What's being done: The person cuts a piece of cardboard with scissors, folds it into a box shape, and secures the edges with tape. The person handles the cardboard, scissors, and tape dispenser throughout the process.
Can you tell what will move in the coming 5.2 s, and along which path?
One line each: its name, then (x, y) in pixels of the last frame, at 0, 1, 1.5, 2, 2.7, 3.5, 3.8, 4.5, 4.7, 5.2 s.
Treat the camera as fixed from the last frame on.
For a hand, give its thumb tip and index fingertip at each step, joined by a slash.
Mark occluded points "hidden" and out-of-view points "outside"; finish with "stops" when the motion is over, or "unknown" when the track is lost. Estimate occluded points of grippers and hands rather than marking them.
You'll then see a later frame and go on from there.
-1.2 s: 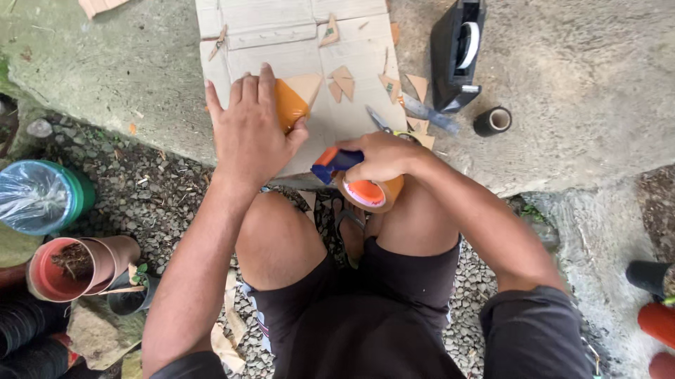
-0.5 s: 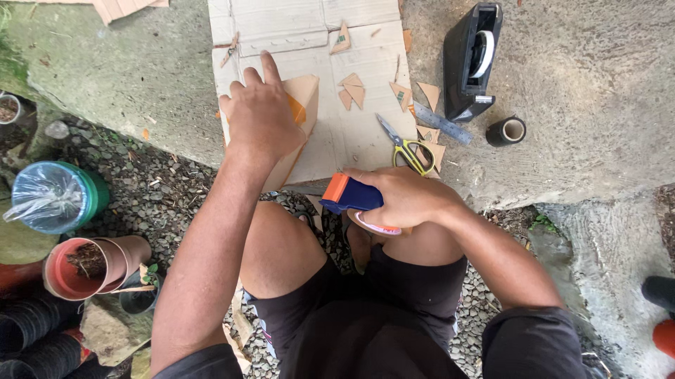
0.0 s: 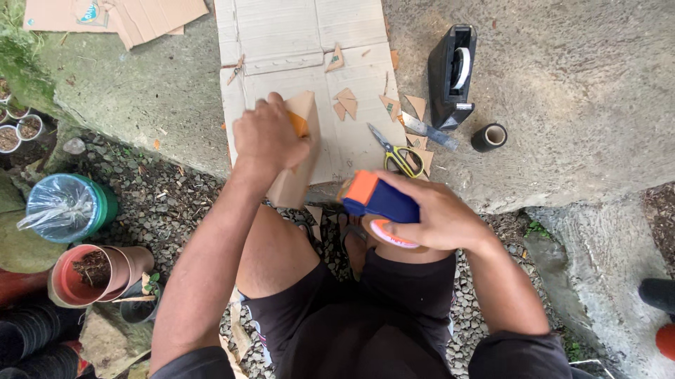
taped triangular cardboard box: (299, 147) (319, 201) (315, 179) (315, 179) (328, 197) (330, 200) (328, 194) (331, 188) (330, 187) (336, 187)
orange and blue packing tape dispenser: (385, 207) (412, 191) (398, 231) (405, 204) (400, 199) (400, 197) (399, 196) (400, 197) (399, 197) (405, 197)
left hand: (311, 138)/(274, 113) (293, 176)/(304, 155) (351, 218)/(356, 211) (322, 170)/(320, 168) (324, 175)/(322, 170) (328, 178)/(327, 169) (326, 178)/(302, 131) (347, 204)/(348, 166) (354, 187)/(346, 149) (360, 174)/(346, 139)
right hand: (384, 231)/(379, 167) (416, 218)/(431, 171) (407, 262)/(413, 207) (421, 236)/(415, 173) (418, 234)/(412, 172) (418, 229)/(413, 168) (418, 230)/(410, 169) stops

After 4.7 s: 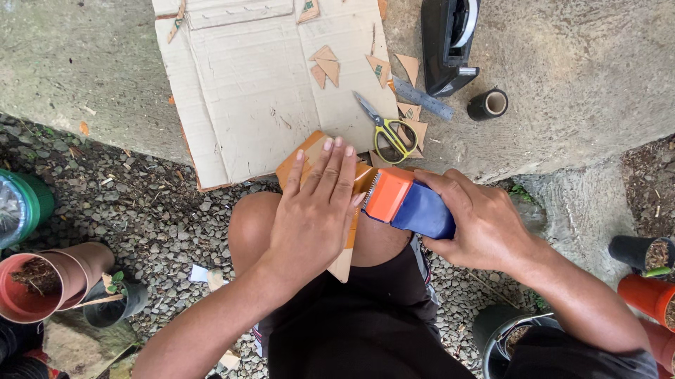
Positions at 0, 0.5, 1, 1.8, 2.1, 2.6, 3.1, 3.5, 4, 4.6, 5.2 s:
taped triangular cardboard box: (329, 202) (335, 199) (339, 201) (333, 209) (327, 207) (321, 218) (323, 213) (328, 208) (326, 216) (317, 214) (282, 227)
orange and blue packing tape dispenser: (410, 203) (414, 203) (426, 205) (404, 116) (377, 82) (373, 87) stops
left hand: (357, 198)/(344, 149) (363, 177)/(342, 132) (363, 180)/(343, 134) (340, 175)/(316, 128) (334, 180)/(306, 128) (325, 195)/(318, 168) (318, 193)/(324, 161) (327, 183)/(327, 139) (329, 180)/(333, 144) (335, 276)/(268, 210) (340, 260)/(232, 248)
right hand: (430, 237)/(423, 169) (431, 238)/(425, 166) (433, 238)/(431, 169) (389, 162)/(423, 83) (344, 114)/(353, 53) (362, 218)/(382, 169) (325, 222)/(345, 172) (332, 215)/(353, 160) (330, 214)/(351, 152) (335, 203)/(347, 151) (344, 196)/(340, 157)

